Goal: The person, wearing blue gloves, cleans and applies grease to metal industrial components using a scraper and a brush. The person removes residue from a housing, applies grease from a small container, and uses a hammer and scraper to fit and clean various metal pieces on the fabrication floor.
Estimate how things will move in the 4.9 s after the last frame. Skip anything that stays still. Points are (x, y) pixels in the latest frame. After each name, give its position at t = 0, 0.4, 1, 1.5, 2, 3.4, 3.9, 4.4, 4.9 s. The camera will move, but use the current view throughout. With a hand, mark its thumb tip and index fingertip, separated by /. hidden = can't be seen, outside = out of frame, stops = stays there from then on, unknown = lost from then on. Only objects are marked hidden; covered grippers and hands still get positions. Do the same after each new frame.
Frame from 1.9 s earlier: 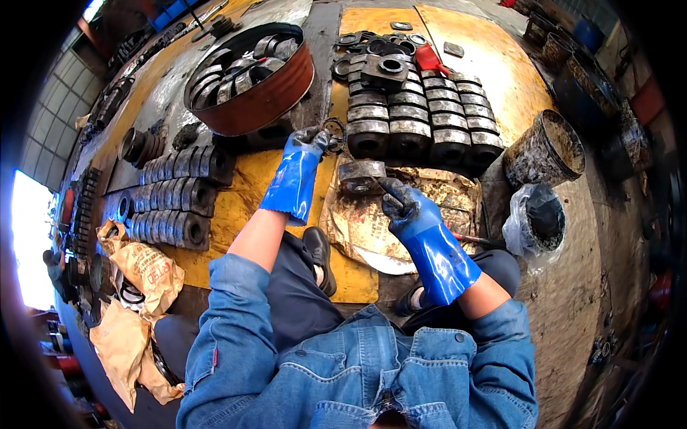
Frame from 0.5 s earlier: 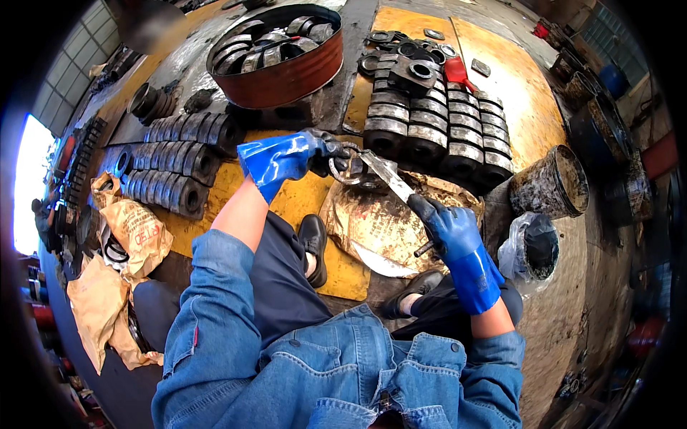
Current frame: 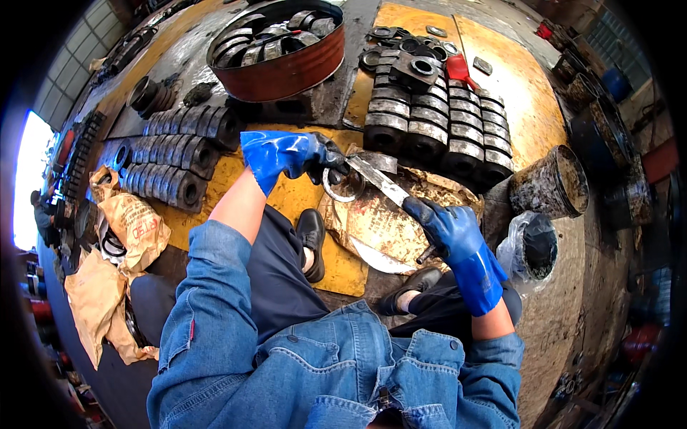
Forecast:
thin metal ring: (343, 181) (383, 175) (367, 159) (384, 136) (385, 119) (381, 104) (389, 126) (378, 133) (370, 128)
long flat metal scraper: (381, 182) (508, 171) (519, 288) (549, 239) (432, 153) (429, 151) (439, 144) (424, 140) (426, 146)
left hand: (345, 156)/(349, 165) (370, 156)/(373, 158) (362, 140)/(366, 146) (378, 131)/(380, 127) (365, 117)/(373, 119) (367, 126)/(373, 117) (368, 132)/(379, 130) (361, 138)/(369, 135) (367, 136)/(367, 133)
right hand: (430, 223)/(414, 200) (508, 181)/(505, 169) (526, 300)/(522, 293) (562, 263)/(554, 260) (477, 175)/(468, 178) (465, 169)/(456, 170) (468, 162)/(458, 161) (457, 165)/(445, 159) (460, 172)/(451, 167)

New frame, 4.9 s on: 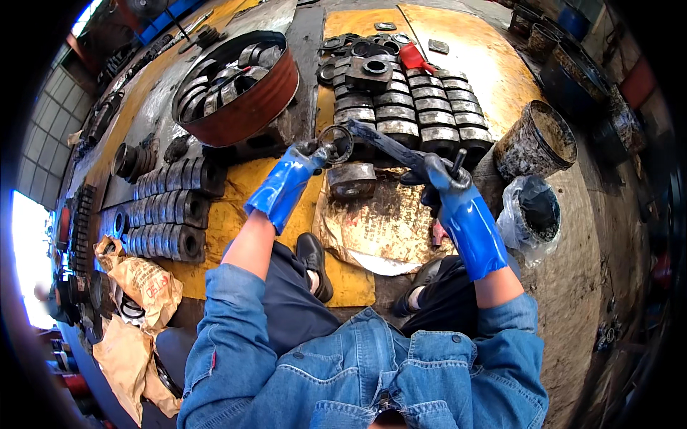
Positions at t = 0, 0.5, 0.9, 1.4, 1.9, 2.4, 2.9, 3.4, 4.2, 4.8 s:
thin metal ring: (335, 144) (341, 178) (340, 186) (342, 176) (337, 157) (338, 130) (336, 111) (320, 112) (339, 138) (338, 136)
long flat metal scraper: (389, 147) (363, 183) (363, 184) (385, 174) (389, 169) (390, 163) (378, 155) (421, 113) (518, 222) (509, 174)
left hand: (334, 152)/(335, 149) (330, 177)/(335, 167) (326, 181)/(333, 173) (333, 175)/(333, 174) (333, 154)/(336, 152) (333, 135)/(331, 126) (326, 124)/(327, 112) (308, 116)/(317, 107) (335, 140)/(336, 131) (343, 133)/(347, 128)
right hand: (428, 162)/(419, 160) (401, 218)/(390, 194) (401, 216)/(391, 194) (412, 185)/(409, 188) (429, 170)/(422, 177) (423, 165)/(421, 173) (412, 162)/(407, 170) (470, 140)/(470, 155) (515, 236)/(517, 240) (527, 193)/(519, 196)

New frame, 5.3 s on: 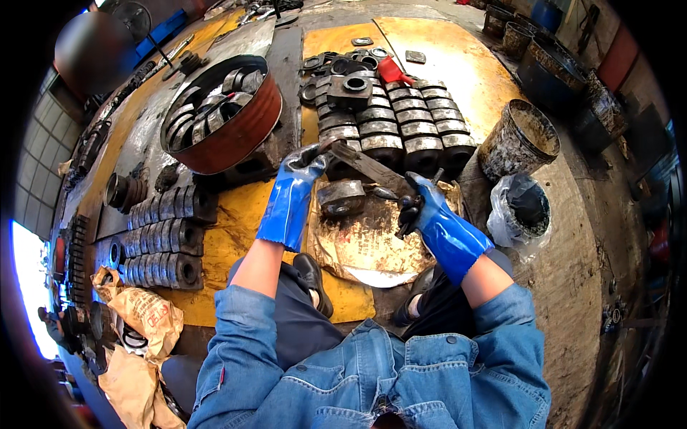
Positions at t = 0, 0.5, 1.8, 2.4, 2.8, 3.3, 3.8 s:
thin metal ring: (328, 150) (327, 165) (327, 199) (321, 187) (321, 179) (316, 167) (314, 148)
long flat metal scraper: (375, 169) (367, 183) (359, 195) (365, 187) (370, 185) (369, 184) (361, 182)
left hand: (325, 158)/(326, 145) (329, 187)/(330, 174) (309, 195)/(311, 194) (319, 180)/(322, 181) (317, 170)/(317, 169) (311, 161)/(307, 158) (312, 150)/(312, 140)
right hand: (410, 171)/(404, 177) (401, 181)/(392, 189) (389, 219)/(385, 208) (399, 192)/(394, 205) (405, 189)/(398, 199) (403, 183)/(390, 190) (396, 183)/(385, 190)

